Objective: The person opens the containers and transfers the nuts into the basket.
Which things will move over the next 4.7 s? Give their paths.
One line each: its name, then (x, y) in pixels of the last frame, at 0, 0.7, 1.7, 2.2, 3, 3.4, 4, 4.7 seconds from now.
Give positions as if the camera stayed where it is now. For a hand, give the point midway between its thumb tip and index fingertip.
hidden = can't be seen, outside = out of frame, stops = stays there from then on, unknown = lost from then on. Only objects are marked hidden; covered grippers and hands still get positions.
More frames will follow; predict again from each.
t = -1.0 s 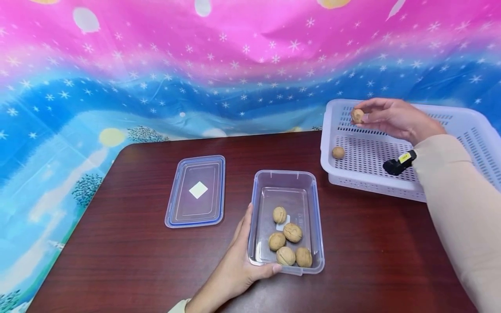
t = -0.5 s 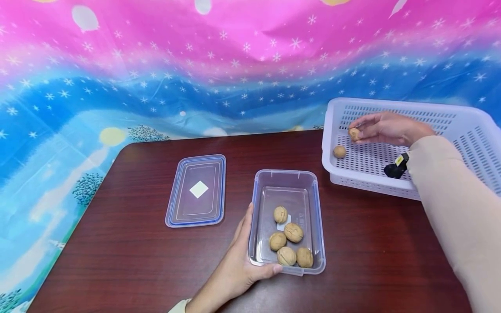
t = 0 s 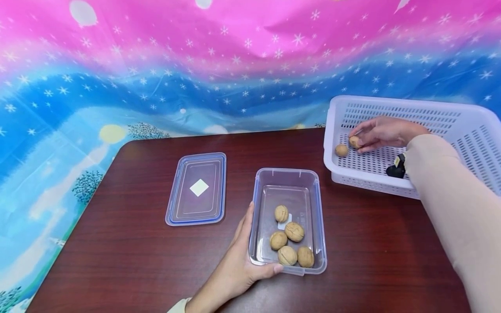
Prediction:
right hand: (354, 140) (352, 143) (365, 122) (354, 121) (330, 161) (310, 180) (288, 202) (275, 204)

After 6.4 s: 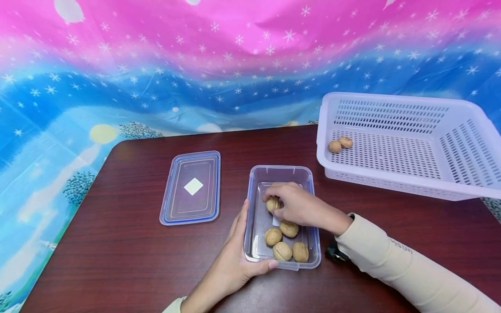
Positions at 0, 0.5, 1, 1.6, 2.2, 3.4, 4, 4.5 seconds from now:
walnut: (273, 204) (272, 202) (272, 200) (272, 197) (292, 176) (362, 99) (370, 112) (367, 124)
right hand: (272, 208) (269, 204) (270, 205) (270, 202) (290, 179) (362, 99) (368, 109) (367, 121)

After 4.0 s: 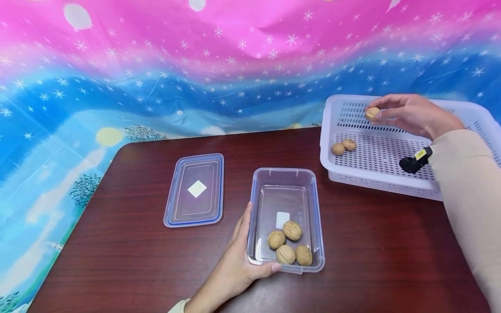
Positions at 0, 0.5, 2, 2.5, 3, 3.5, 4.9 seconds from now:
walnut: (373, 114) (370, 126) (364, 140) (368, 139) stops
right hand: (372, 111) (370, 123) (368, 135) (374, 133) (378, 119) (351, 120) (306, 176)

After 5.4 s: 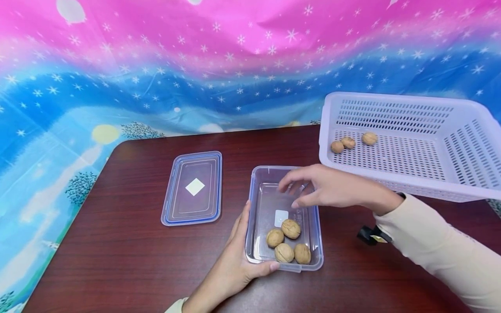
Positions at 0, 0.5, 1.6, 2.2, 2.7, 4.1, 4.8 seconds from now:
walnut: (275, 238) (275, 238) (275, 238) (273, 238) (272, 233) (267, 209) (294, 173)
right hand: (287, 200) (275, 225) (275, 234) (276, 241) (275, 235) (268, 211) (294, 175)

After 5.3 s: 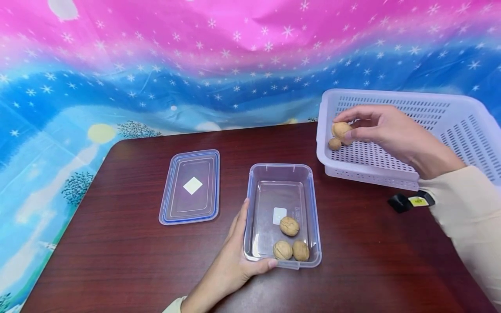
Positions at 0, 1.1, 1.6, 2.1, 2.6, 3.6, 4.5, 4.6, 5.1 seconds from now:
walnut: (341, 130) (354, 143) (350, 150) (350, 154) (352, 155) (348, 156) stops
right hand: (340, 129) (356, 141) (353, 148) (354, 151) (356, 150) (339, 137) (306, 178) (301, 182) (286, 196)

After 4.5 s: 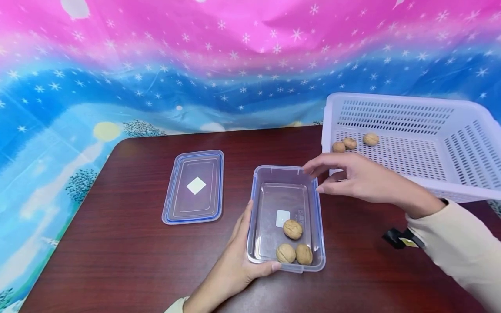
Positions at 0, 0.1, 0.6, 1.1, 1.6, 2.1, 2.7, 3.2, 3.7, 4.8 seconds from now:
walnut: (293, 230) (293, 230) (293, 230) (293, 230) (293, 230) (292, 229) (290, 226) (290, 214) (291, 206) (302, 176)
right hand: (312, 180) (307, 185) (292, 199) (289, 221) (291, 233) (294, 238) (291, 235) (291, 222) (291, 212) (302, 176)

